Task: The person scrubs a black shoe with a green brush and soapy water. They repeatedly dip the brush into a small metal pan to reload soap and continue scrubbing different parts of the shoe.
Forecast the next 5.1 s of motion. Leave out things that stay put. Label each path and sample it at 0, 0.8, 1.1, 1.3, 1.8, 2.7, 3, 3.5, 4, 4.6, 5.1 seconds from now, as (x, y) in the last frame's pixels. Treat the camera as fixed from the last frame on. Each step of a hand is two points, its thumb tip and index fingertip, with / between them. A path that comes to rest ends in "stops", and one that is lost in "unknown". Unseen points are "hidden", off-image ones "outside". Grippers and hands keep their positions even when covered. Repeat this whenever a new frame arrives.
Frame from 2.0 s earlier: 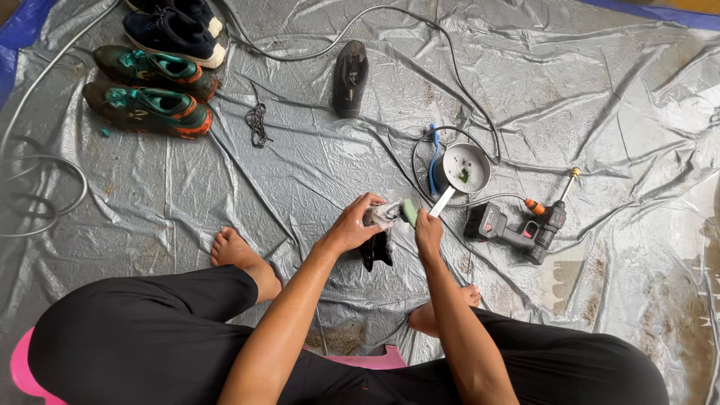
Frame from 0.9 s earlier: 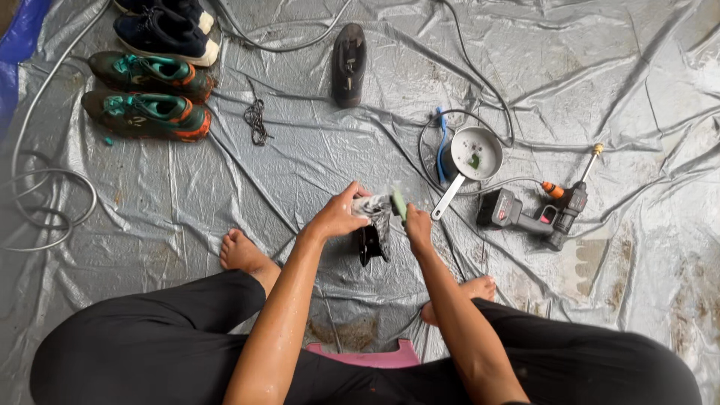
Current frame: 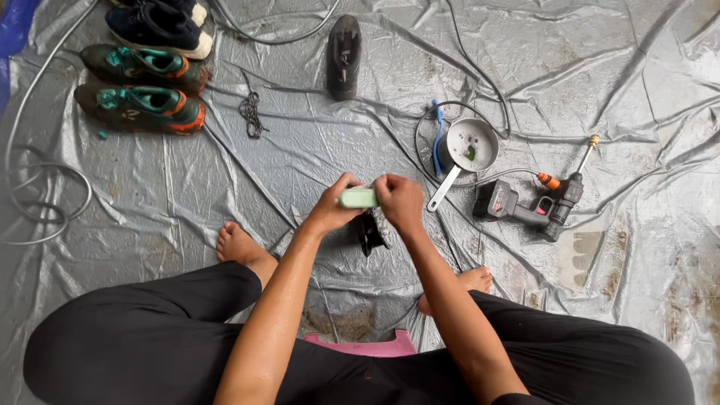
green scrub brush: (362, 198) (404, 192) (394, 194) (380, 198) (391, 196) (406, 193) (411, 196) (376, 199) (396, 188) (375, 196) (393, 187)
left hand: (365, 211)/(362, 186) (374, 214)/(372, 189) (372, 212)/(370, 189) (378, 213)/(375, 188) (376, 209)/(372, 186) (382, 210)/(377, 188) (380, 212)/(374, 188) (374, 207)/(371, 186) (376, 211)/(373, 188) (376, 207)/(374, 185) (373, 205)/(371, 184)
right hand: (377, 177)/(377, 193) (420, 179)/(417, 191) (411, 174)/(409, 189) (399, 174)/(398, 185) (410, 176)/(406, 189) (417, 183)/(413, 194) (428, 184)/(423, 198) (397, 173)/(398, 190) (414, 171)/(412, 187) (394, 171)/(394, 187) (411, 169)/(408, 186)

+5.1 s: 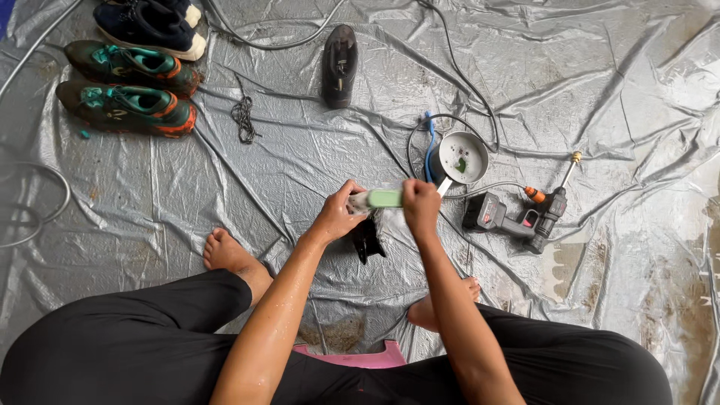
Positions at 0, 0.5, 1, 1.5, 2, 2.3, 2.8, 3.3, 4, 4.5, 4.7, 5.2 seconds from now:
black shoe: (366, 227) (368, 227) (375, 229) (373, 230) (374, 228) (373, 224) (377, 222) (373, 217) (376, 219) (374, 220) (377, 211) (380, 206)
green scrub brush: (388, 198) (375, 199) (412, 195) (390, 205) (409, 197) (409, 198) (383, 209) (404, 192) (395, 198) (393, 194) (400, 177) (459, 172)
left hand: (369, 216)/(367, 195) (373, 216)/(373, 192) (387, 220)/(388, 197) (387, 216)/(388, 194) (386, 217)/(386, 195) (381, 212)/(381, 190) (383, 210)/(379, 189) (377, 210)/(371, 186) (379, 208)/(376, 183) (378, 206)/(375, 184) (377, 198)/(367, 181) (362, 192)/(354, 178)
right hand: (407, 181)/(403, 198) (400, 176)/(401, 189) (438, 176)/(442, 190) (415, 183)/(418, 197) (430, 180)/(433, 193) (436, 179)/(433, 195) (408, 184)/(407, 199) (433, 174)/(433, 190) (419, 176)/(418, 191) (416, 176)/(409, 186) (422, 159)/(417, 182) (454, 175)/(465, 184)

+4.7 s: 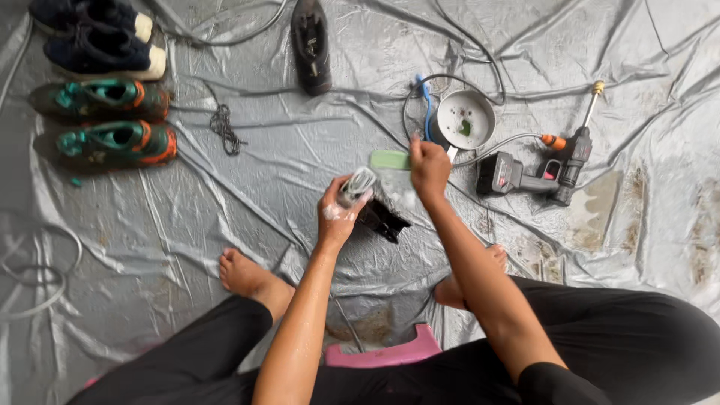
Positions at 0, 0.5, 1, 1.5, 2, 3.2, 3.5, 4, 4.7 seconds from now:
black shoe: (374, 207) (375, 202) (345, 206) (355, 208) (369, 205) (350, 203) (356, 198) (359, 198) (363, 200)
green scrub brush: (394, 161) (461, 135) (327, 218) (366, 231) (358, 238) (377, 227) (361, 230) (373, 229) (377, 224)
left hand: (371, 193)/(356, 176) (352, 192)/(342, 177) (301, 210)/(303, 215) (320, 222)/(346, 222) (341, 227)/(363, 226) (332, 225)/(349, 222) (333, 232)/(353, 220) (333, 227)/(356, 225) (338, 224)/(356, 225)
right hand: (414, 136)/(413, 162) (456, 141)/(469, 147) (337, 227)/(329, 214) (366, 233)/(371, 230) (358, 238)/(376, 238) (378, 223)/(401, 232) (362, 226)/(387, 234) (372, 228)/(392, 233) (374, 222)/(395, 234)

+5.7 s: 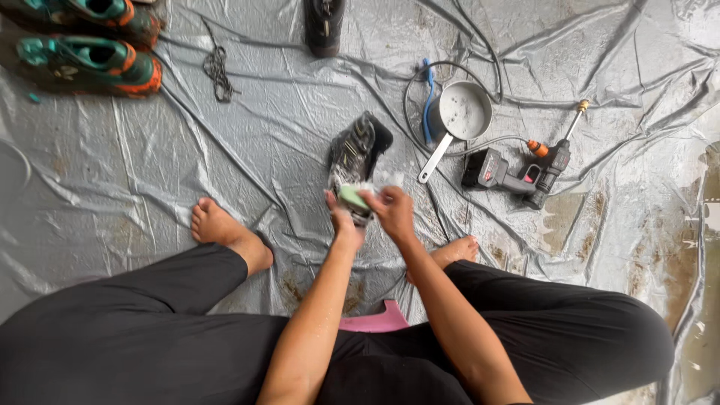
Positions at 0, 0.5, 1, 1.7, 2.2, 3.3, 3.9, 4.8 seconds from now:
green scrub brush: (359, 197) (362, 199) (369, 196) (370, 197) (364, 196) (378, 197) (368, 185) (345, 195)
left hand: (324, 189)/(351, 188) (322, 193)/(349, 188) (329, 192)/(345, 201) (331, 188)/(346, 197) (320, 185)/(347, 183) (322, 180)/(345, 191) (330, 170)/(347, 180) (326, 175)/(342, 182)
right hand: (359, 194)/(378, 206) (365, 196)/(384, 205) (368, 193)/(386, 206) (373, 192)/(391, 204) (369, 191)/(386, 203) (382, 192)/(395, 208) (374, 181)/(388, 197) (349, 187)/(370, 199)

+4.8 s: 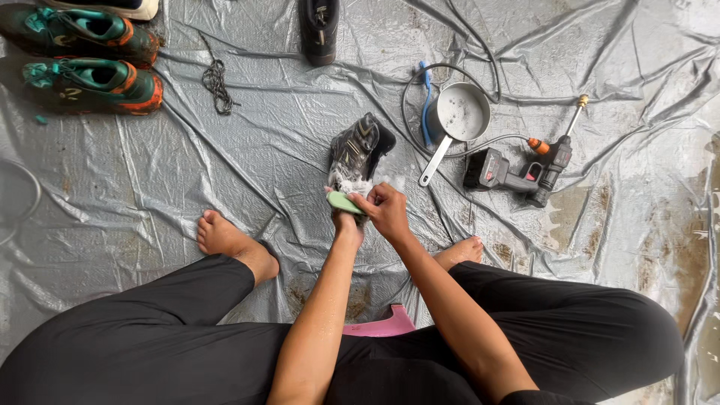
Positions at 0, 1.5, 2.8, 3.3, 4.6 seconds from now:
black shoe: (358, 164) (349, 170) (352, 173) (353, 167) (335, 160)
green scrub brush: (348, 204) (375, 204) (363, 202) (388, 184) (323, 181)
left hand: (327, 184)/(344, 189) (318, 188)/(338, 194) (316, 189)/(344, 191) (312, 185)/(331, 190) (297, 172)/(293, 168)
right hand: (351, 195)/(373, 206) (380, 199)/(396, 216) (366, 197)/(383, 209) (392, 178)/(405, 197) (328, 193)/(326, 175)

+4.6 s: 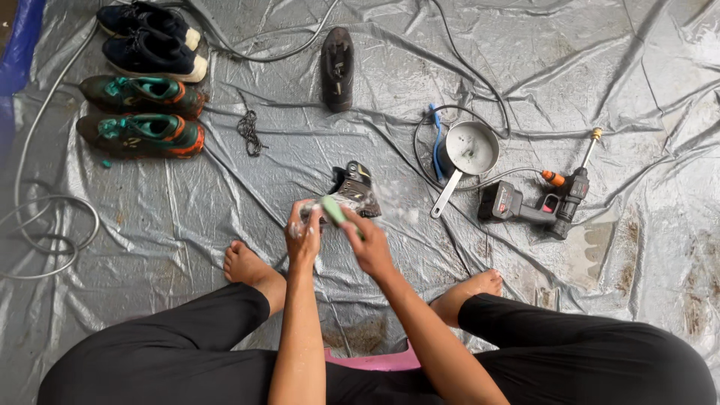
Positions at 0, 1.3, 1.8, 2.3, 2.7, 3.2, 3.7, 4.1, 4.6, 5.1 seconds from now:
green scrub brush: (336, 213) (352, 210) (364, 208) (363, 206) (359, 209) (362, 206) (385, 206) (366, 211) (345, 212) (381, 214)
left hand: (315, 205)/(312, 202) (334, 212)/(334, 215) (332, 213)/(331, 215) (334, 208)/(318, 213) (340, 203)/(323, 212) (336, 209)/(329, 213) (343, 209)/(335, 212) (337, 204)/(328, 204) (335, 207)/(328, 206) (328, 212)/(321, 214)
right hand: (341, 223)/(339, 208) (354, 224)/(352, 206) (364, 220)/(363, 206) (361, 220)/(362, 203) (359, 224)/(359, 204) (364, 219)/(363, 203) (388, 215)/(388, 203) (367, 224)/(368, 209) (348, 225)/(350, 207) (381, 224)/(382, 209)

